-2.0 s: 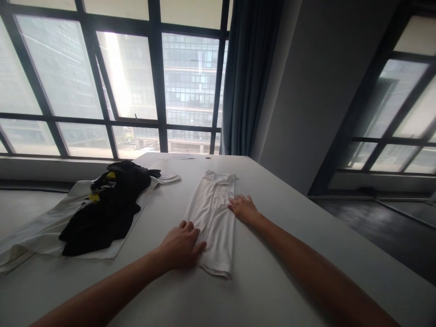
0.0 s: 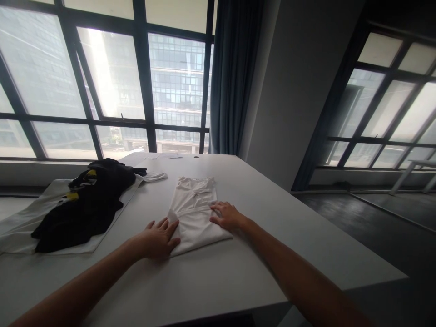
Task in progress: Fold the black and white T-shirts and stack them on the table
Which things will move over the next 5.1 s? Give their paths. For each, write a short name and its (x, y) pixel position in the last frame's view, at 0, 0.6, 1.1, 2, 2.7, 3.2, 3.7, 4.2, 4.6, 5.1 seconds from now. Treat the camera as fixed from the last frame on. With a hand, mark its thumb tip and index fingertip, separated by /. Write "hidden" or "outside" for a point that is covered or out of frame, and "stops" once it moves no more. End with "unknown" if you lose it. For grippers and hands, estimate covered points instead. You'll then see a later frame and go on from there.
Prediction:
white T-shirt: (196, 215) (195, 225) (194, 220) (195, 219) (189, 215) (191, 221) (189, 222) (188, 218) (186, 213) (212, 197)
left hand: (180, 240)/(179, 223) (178, 221)/(178, 217) (176, 213)/(175, 203) (166, 265)/(181, 238) (170, 223)/(167, 226) (170, 201)/(168, 195) (189, 226)/(186, 208) (188, 207)/(184, 197) (186, 203)/(182, 196) (146, 201)/(145, 196)
right hand: (210, 220)/(209, 208) (212, 219)/(213, 216) (214, 204)/(214, 194) (230, 236)/(216, 221) (217, 211)/(220, 214) (213, 196)/(214, 193) (191, 221)/(196, 206) (188, 210)/(194, 200) (183, 208)/(190, 198) (215, 202)/(216, 194)

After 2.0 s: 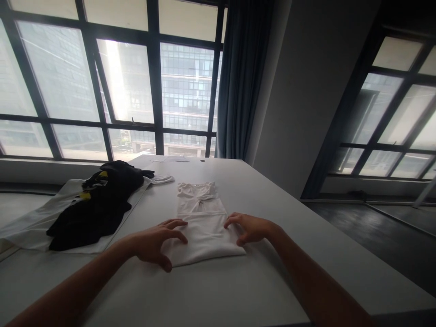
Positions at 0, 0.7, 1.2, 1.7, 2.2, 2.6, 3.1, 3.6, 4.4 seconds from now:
white T-shirt: (204, 226) (200, 222) (199, 227) (197, 228) (195, 224) (193, 219) (220, 203) (264, 200) (282, 201)
black Nike T-shirt: (102, 203) (102, 203) (102, 203) (102, 203) (102, 203) (102, 203) (102, 203) (107, 197) (111, 198)
left hand: (173, 272)/(188, 244) (178, 229)/(175, 232) (178, 205)/(175, 199) (196, 232)/(193, 213) (195, 212)/(191, 202) (193, 208)/(188, 200) (154, 204)/(152, 199) (132, 196)/(129, 191) (129, 183)/(129, 182)
right hand: (238, 245)/(223, 228) (226, 218)/(228, 221) (221, 202)/(222, 199) (199, 227)/(203, 211) (195, 216)/(200, 205) (190, 213)/(197, 202) (222, 208)/(223, 199) (255, 199)/(255, 195) (269, 198)/(264, 195)

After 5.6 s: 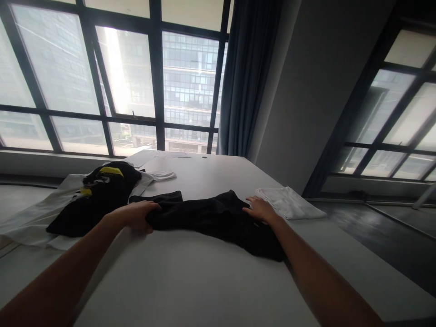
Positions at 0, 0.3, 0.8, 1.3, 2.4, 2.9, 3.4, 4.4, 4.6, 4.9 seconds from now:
black Nike T-shirt: (211, 218) (212, 217) (206, 216) (205, 218) (211, 225) (214, 217) (215, 213) (202, 218) (197, 233) (200, 232)
left hand: (145, 231)/(158, 210) (143, 214)/(149, 209) (143, 192)/(145, 187) (158, 207)/(154, 202) (157, 204)/(153, 196) (157, 206)/(148, 200) (157, 198)/(155, 195) unknown
right hand: (243, 207)/(244, 200) (244, 207)/(243, 206) (265, 177)/(261, 175) unknown

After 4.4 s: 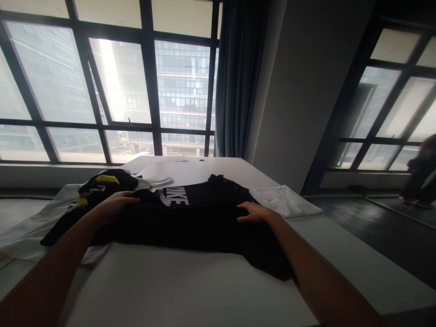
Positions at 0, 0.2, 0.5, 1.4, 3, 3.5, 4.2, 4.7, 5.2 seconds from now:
black Nike T-shirt: (199, 221) (194, 236) (197, 235) (199, 225) (203, 221) (201, 225) (200, 225) (199, 225) (196, 233)
right hand: (239, 221)/(237, 206) (241, 218)/(241, 206) (238, 215)/(239, 202) (273, 223)/(255, 211) (267, 224)/(271, 225) (268, 217)/(264, 209) (264, 203)/(261, 202) (248, 212)/(247, 203) (239, 211)/(244, 209)

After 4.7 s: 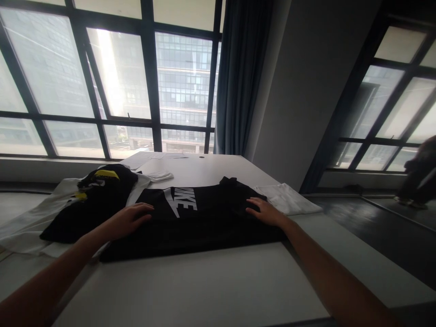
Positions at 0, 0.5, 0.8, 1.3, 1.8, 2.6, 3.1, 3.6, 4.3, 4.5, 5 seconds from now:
black Nike T-shirt: (200, 221) (196, 229) (191, 233) (190, 222) (196, 230) (199, 228) (197, 222) (187, 219) (182, 214) (193, 207) (205, 219)
left hand: (152, 217)/(156, 210) (151, 211)/(151, 212) (149, 197)/(150, 191) (143, 185)/(144, 183) (128, 215)/(133, 214) (147, 216)/(151, 205) (148, 211)/(148, 200) (139, 212)/(147, 199) (148, 233)/(155, 216) (164, 232)/(172, 219) (174, 234)/(188, 231)
right hand: (248, 209)/(247, 201) (240, 208)/(244, 206) (229, 189)/(228, 181) (238, 172)/(238, 170) (256, 216)/(253, 212) (257, 215)/(256, 204) (239, 210)/(240, 199) (227, 211)/(231, 203) (207, 193)/(210, 187) (212, 188)/(212, 182) (240, 220)/(223, 214)

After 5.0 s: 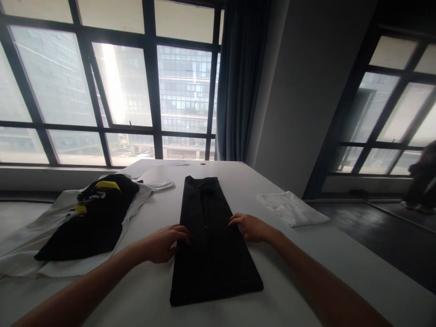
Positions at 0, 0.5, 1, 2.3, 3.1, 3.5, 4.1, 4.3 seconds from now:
left hand: (176, 252)/(191, 248) (180, 249)/(186, 252) (184, 226)/(183, 223) (180, 261)/(184, 253) (177, 236)/(181, 222) (181, 236)/(182, 221) (172, 249)/(183, 234) (169, 266)/(182, 255)
right hand: (246, 234)/(228, 227) (240, 241)/(236, 242) (233, 224)/(235, 226) (234, 238)/(229, 231) (234, 229)/(227, 219) (232, 226)/(229, 219) (242, 229)/(230, 224) (246, 243)/(231, 238)

